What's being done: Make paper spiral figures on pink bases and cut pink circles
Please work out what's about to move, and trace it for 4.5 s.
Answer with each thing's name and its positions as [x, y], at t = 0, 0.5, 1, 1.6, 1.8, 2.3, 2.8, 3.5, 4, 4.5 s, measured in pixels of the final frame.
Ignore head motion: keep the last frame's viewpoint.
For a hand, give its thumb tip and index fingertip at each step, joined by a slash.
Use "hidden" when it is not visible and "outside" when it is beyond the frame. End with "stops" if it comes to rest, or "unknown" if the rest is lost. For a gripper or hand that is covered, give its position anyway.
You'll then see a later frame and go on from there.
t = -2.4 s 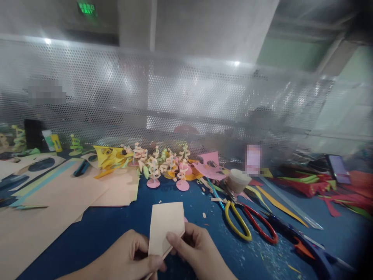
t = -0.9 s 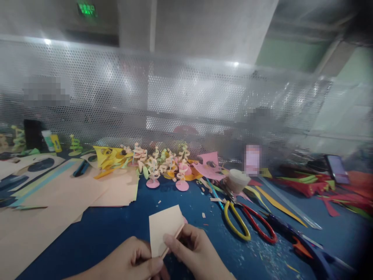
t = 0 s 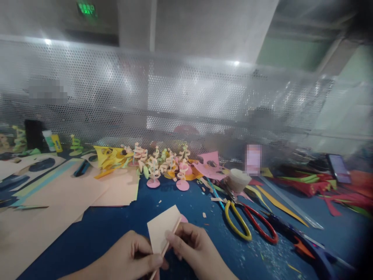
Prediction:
peach paper piece: [164, 231] [166, 237] [164, 239] [166, 243] [165, 242] [168, 244] [164, 238] [166, 244] [169, 245] [168, 229]
left hand: [171, 257]/outside [169, 275]/outside [173, 270]/outside [176, 268]/outside [174, 263]/outside [176, 271]/outside [172, 252]/outside [173, 259]/outside [174, 261]/outside [178, 242]/[167, 276]
right hand: [167, 234]/[169, 248] [167, 239]/[177, 251] [166, 239]/[171, 248] [164, 244]/[173, 250] [165, 243]/[165, 247] [162, 248]/[169, 252] [166, 239]/[167, 248] [165, 243]/[169, 250] [165, 244]/[173, 250] [168, 226]/[168, 234]

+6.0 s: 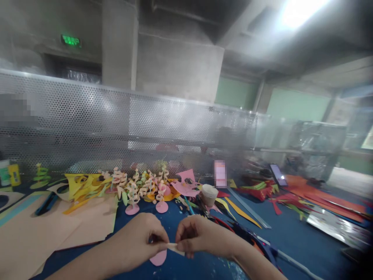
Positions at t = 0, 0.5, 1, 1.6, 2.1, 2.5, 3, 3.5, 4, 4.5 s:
peach paper piece: [172, 247] [172, 250] [167, 221] [167, 223] [168, 222] [152, 226] [146, 243] [146, 241] [145, 243] [145, 250]
left hand: [171, 247]/[172, 255] [164, 254]/[171, 259] [168, 233]/[167, 231] [172, 235]/[170, 234] [170, 230]/[168, 236] [149, 226]/[152, 237] [144, 240]/[145, 253] [143, 235]/[143, 231] [147, 230]/[148, 238] [147, 232]/[148, 238]
right hand: [175, 253]/[178, 249] [174, 227]/[176, 236] [167, 222]/[170, 229] [167, 226]/[172, 234] [167, 227]/[170, 233] [151, 235]/[155, 238] [156, 226]/[158, 225] [148, 239]/[150, 247] [145, 244]/[149, 251] [146, 244]/[146, 257]

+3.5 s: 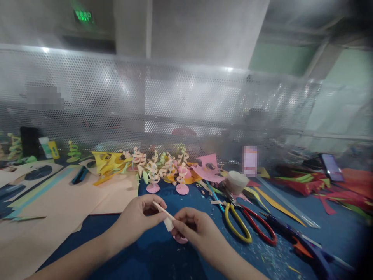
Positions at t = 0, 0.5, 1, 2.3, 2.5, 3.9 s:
peach paper piece: [169, 220] [168, 222] [169, 229] [166, 234] [165, 235] [160, 245]
left hand: [166, 214]/[166, 210] [170, 210]/[172, 218] [171, 212]/[171, 217] [169, 221]/[169, 227] [170, 217]/[164, 231] [167, 227]/[170, 233]
right hand: [172, 219]/[174, 226] [169, 223]/[173, 230] [170, 224]/[170, 235] [172, 224]/[176, 234] [175, 223]/[177, 231] [176, 223]/[173, 230]

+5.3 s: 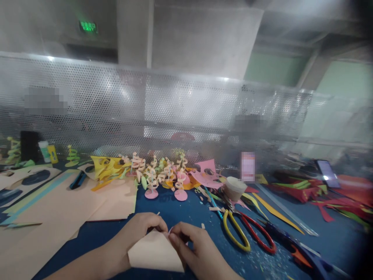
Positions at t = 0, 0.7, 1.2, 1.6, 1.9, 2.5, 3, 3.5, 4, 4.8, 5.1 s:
peach paper piece: [157, 251] [158, 251] [160, 253] [165, 247] [162, 257] [158, 251] stops
left hand: [164, 239]/[167, 242] [166, 239]/[167, 241] [163, 241]/[173, 236] [176, 266]/[174, 224] [167, 228]/[169, 237] [168, 238]/[170, 240] [169, 237]/[171, 240] [164, 238]/[168, 239] [161, 246]/[166, 243] [163, 242]/[167, 243] [165, 238]/[167, 241]
right hand: [172, 235]/[170, 245] [173, 234]/[169, 240] [176, 232]/[173, 240] [181, 228]/[178, 237] [178, 233]/[174, 241] [176, 232]/[173, 237] [177, 230]/[173, 237] [174, 231]/[173, 239] [176, 237]/[172, 242] [173, 240]/[170, 245] [169, 237]/[172, 248]

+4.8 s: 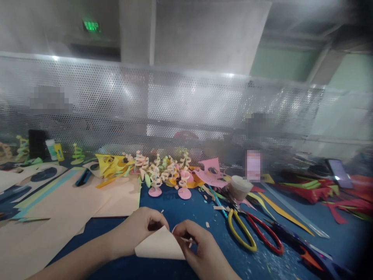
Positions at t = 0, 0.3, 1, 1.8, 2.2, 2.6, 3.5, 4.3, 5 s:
peach paper piece: [161, 245] [161, 247] [168, 248] [167, 246] [167, 248] [166, 247] [169, 246] [170, 245] [172, 244]
left hand: [168, 239]/[172, 240] [170, 236]/[171, 239] [173, 235]/[173, 242] [172, 233]/[175, 239] [172, 233]/[172, 238] [171, 235]/[171, 240] [171, 233]/[172, 237] [172, 235]/[173, 235] [173, 231]/[174, 234]

